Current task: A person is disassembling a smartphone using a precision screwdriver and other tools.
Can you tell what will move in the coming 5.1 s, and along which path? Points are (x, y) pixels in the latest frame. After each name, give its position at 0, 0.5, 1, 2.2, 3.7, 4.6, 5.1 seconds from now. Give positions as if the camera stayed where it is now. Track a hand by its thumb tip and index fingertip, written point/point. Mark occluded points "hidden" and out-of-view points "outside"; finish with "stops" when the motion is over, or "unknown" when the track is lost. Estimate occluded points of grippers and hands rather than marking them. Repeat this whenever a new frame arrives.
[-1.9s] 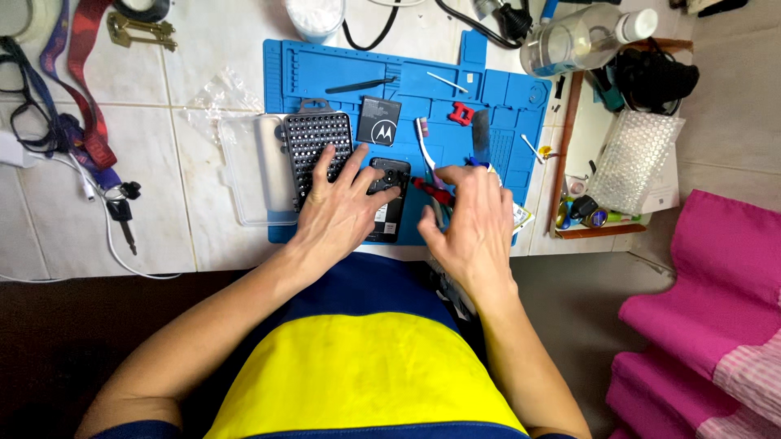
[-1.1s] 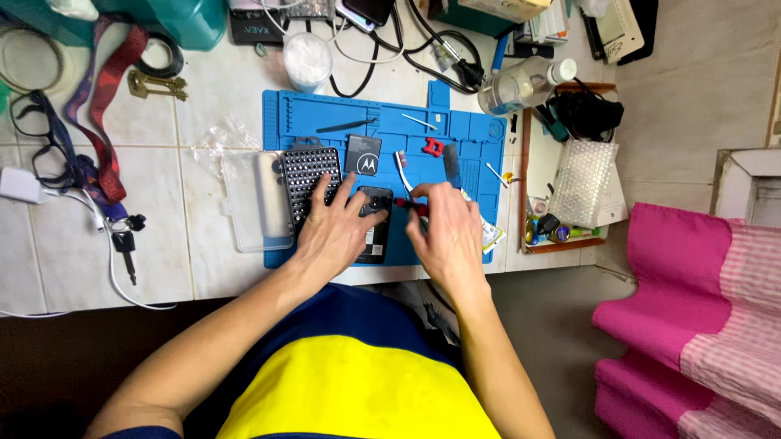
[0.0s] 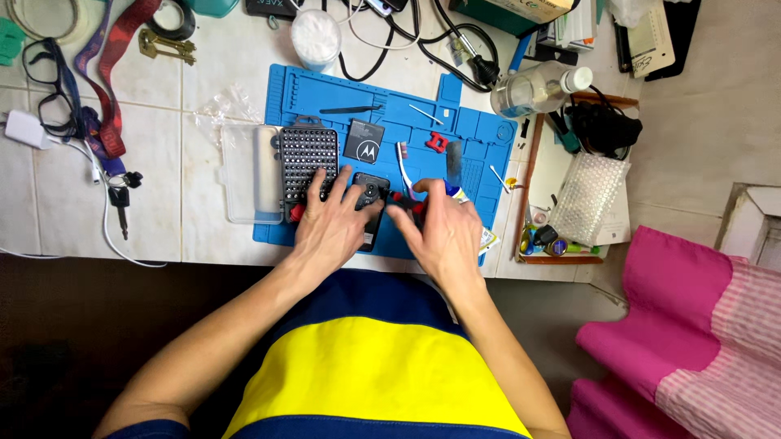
red and black precision screwdriver: (412, 205) (397, 226) (385, 196) (389, 197) (357, 189) (335, 178) (330, 166)
left hand: (360, 227)/(377, 207) (389, 244)/(388, 236) (382, 211)/(376, 194) (383, 207)/(379, 212) (358, 190)/(340, 196) (329, 182)/(305, 185) (313, 158)/(286, 154)
right hand: (396, 212)/(417, 192) (394, 237)/(393, 201) (384, 200)/(384, 186) (437, 220)/(434, 209) (426, 221)/(436, 223) (431, 224)/(443, 225) (433, 213)/(441, 209)

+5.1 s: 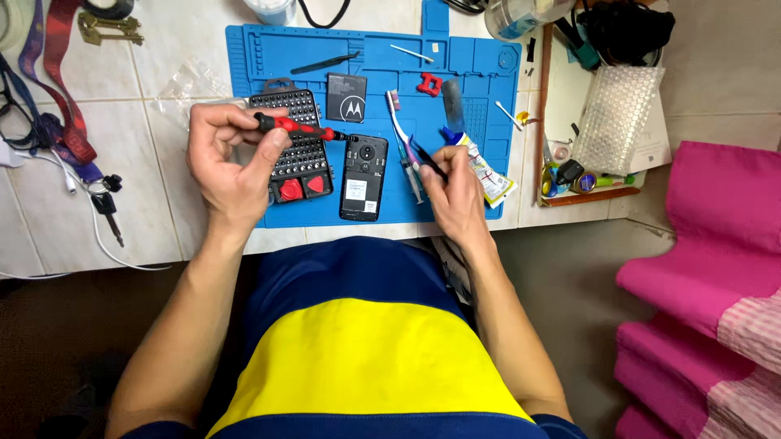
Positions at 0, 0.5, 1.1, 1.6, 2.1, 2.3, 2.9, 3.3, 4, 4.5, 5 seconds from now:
black curved-tip tweezers: (430, 162) (456, 160) (415, 152) (400, 153) (398, 155) (397, 155) (397, 155) (397, 157) (395, 157) (395, 156) (460, 105)
left hand: (277, 121)/(244, 122) (283, 122)/(248, 117) (261, 113)/(227, 108) (260, 113)/(224, 108) (260, 114)/(224, 109) (260, 115)/(226, 110) (270, 118)/(234, 112) (271, 120)/(237, 113) (275, 121)/(243, 114) stops
right hand: (434, 167)/(441, 160) (445, 161)/(446, 167) (419, 159)/(426, 159) (396, 161)/(398, 151) (395, 162)/(396, 155) (395, 162)/(396, 157) (398, 160)/(398, 150) (396, 161)/(397, 156) (397, 160)/(401, 149) (399, 159)/(406, 155) (459, 105)/(460, 109)

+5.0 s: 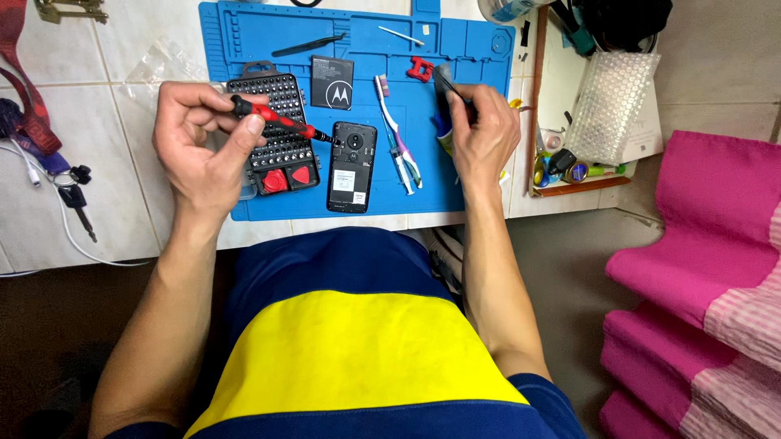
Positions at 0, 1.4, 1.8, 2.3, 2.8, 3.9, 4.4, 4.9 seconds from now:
red and black precision screwdriver: (282, 121) (291, 119) (376, 140) (457, 131) (423, 128) (404, 120) (387, 117) (373, 119)
black curved-tip tweezers: (454, 93) (434, 131) (428, 131) (420, 131) stops
left hand: (254, 113)/(221, 106) (275, 117)/(235, 99) (375, 148)/(356, 129) (343, 183)/(346, 112) (339, 188)/(334, 124) (353, 220)/(364, 146) (357, 214)/(363, 146) (355, 214)/(363, 144)
right hand: (453, 93)/(454, 97) (434, 140)/(443, 120) (367, 157)/(384, 122) (464, 126)/(509, 99) (425, 127)/(466, 124) (399, 110)/(418, 116) (380, 107)/(399, 109) (330, 119)/(371, 116)

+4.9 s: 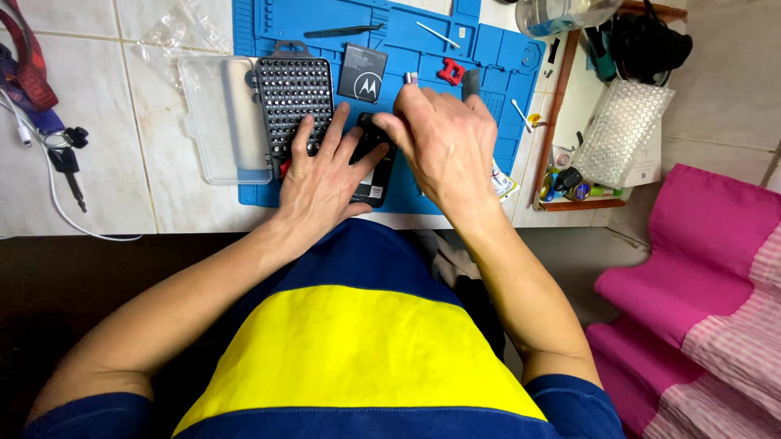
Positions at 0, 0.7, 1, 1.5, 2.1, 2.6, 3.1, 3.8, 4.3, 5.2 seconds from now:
red and black precision screwdriver: (412, 120) (393, 121) (386, 126) (407, 110) (393, 122) (406, 110) (406, 121) (394, 129) (398, 133) (390, 128)
left hand: (366, 209)/(387, 141) (366, 210)/(384, 142) (366, 212)/(383, 143) (367, 212)/(384, 142) (366, 211)/(383, 142) (366, 211)/(384, 144) (385, 121)/(394, 118) (398, 126)/(389, 124) (417, 142)/(386, 132) (380, 125)/(375, 126)
right hand: (374, 117)/(412, 118) (401, 123)/(396, 102) (388, 112)/(387, 95) (398, 120)/(413, 91) (396, 122)/(391, 98) (371, 114)/(412, 96) (388, 127)/(413, 108) (447, 170)/(453, 164) (455, 170)/(464, 158) (449, 164)/(455, 161)

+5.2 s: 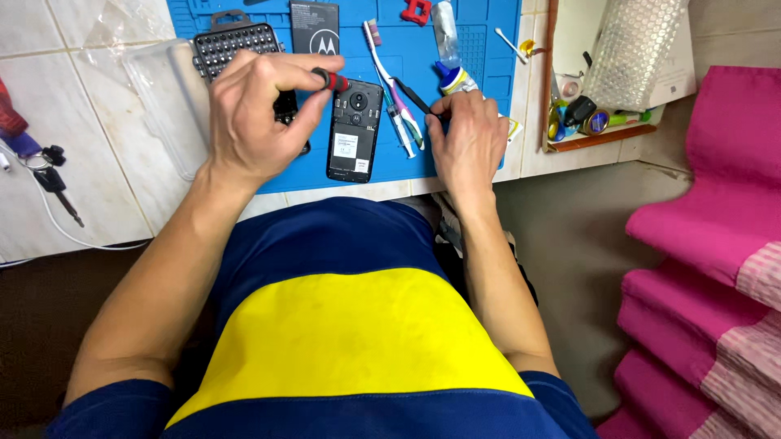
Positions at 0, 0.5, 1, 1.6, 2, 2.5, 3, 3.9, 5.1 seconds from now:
red and black precision screwdriver: (331, 80) (322, 82) (351, 77) (341, 76) (334, 75) (333, 80) (328, 79) (295, 66) (255, 57)
black curved-tip tweezers: (416, 100) (413, 100) (418, 100) (416, 100) (444, 104) (418, 131) (375, 127) (420, 125) (370, 123)
black smartphone with back cover off: (354, 132) (354, 132) (354, 132) (354, 132) (354, 132) (354, 132) (353, 132) (371, 149) (338, 143)
white and purple toothbrush: (390, 83) (390, 83) (390, 83) (390, 83) (390, 83) (416, 67) stops
small clear syringe: (400, 129) (400, 129) (400, 129) (400, 129) (400, 129) (419, 106) (400, 75) stops
left hand: (322, 80)/(311, 81) (337, 85)/(298, 79) (358, 84)/(347, 72) (310, 72)/(328, 74) (343, 79)/(312, 74) (345, 79)/(317, 74) (337, 79)/(311, 74) (296, 67)/(249, 56) (243, 52)/(196, 48)
right hand: (433, 117)/(439, 112) (433, 121)/(434, 115) (431, 123)/(431, 110) (427, 116)/(430, 112) (443, 115)/(449, 115) (418, 121)/(437, 120) (359, 126)/(382, 79) (391, 133)/(416, 123) (359, 114)/(369, 105)

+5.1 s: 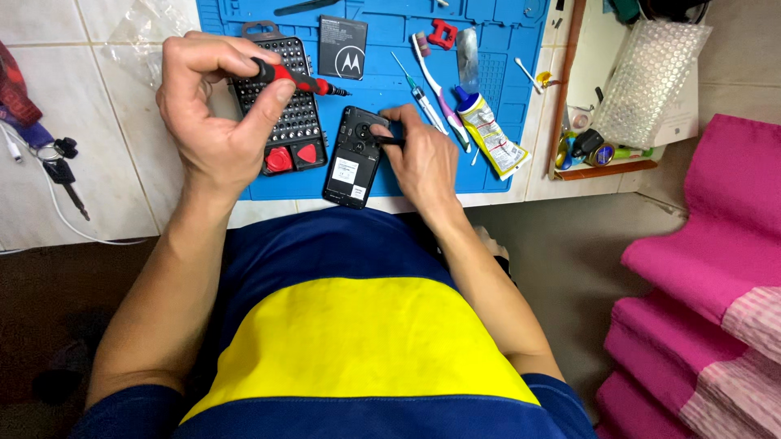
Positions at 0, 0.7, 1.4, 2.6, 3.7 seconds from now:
black curved-tip tweezers: (389, 140) (405, 116) (392, 113) (394, 113) (386, 141)
left hand: (285, 75)/(241, 69) (287, 70)/(241, 58) (273, 66)/(226, 57) stops
right hand: (378, 130)/(388, 121) (410, 126)/(417, 124) (395, 122)/(405, 124) (400, 122)/(407, 127) (381, 142)/(390, 146)

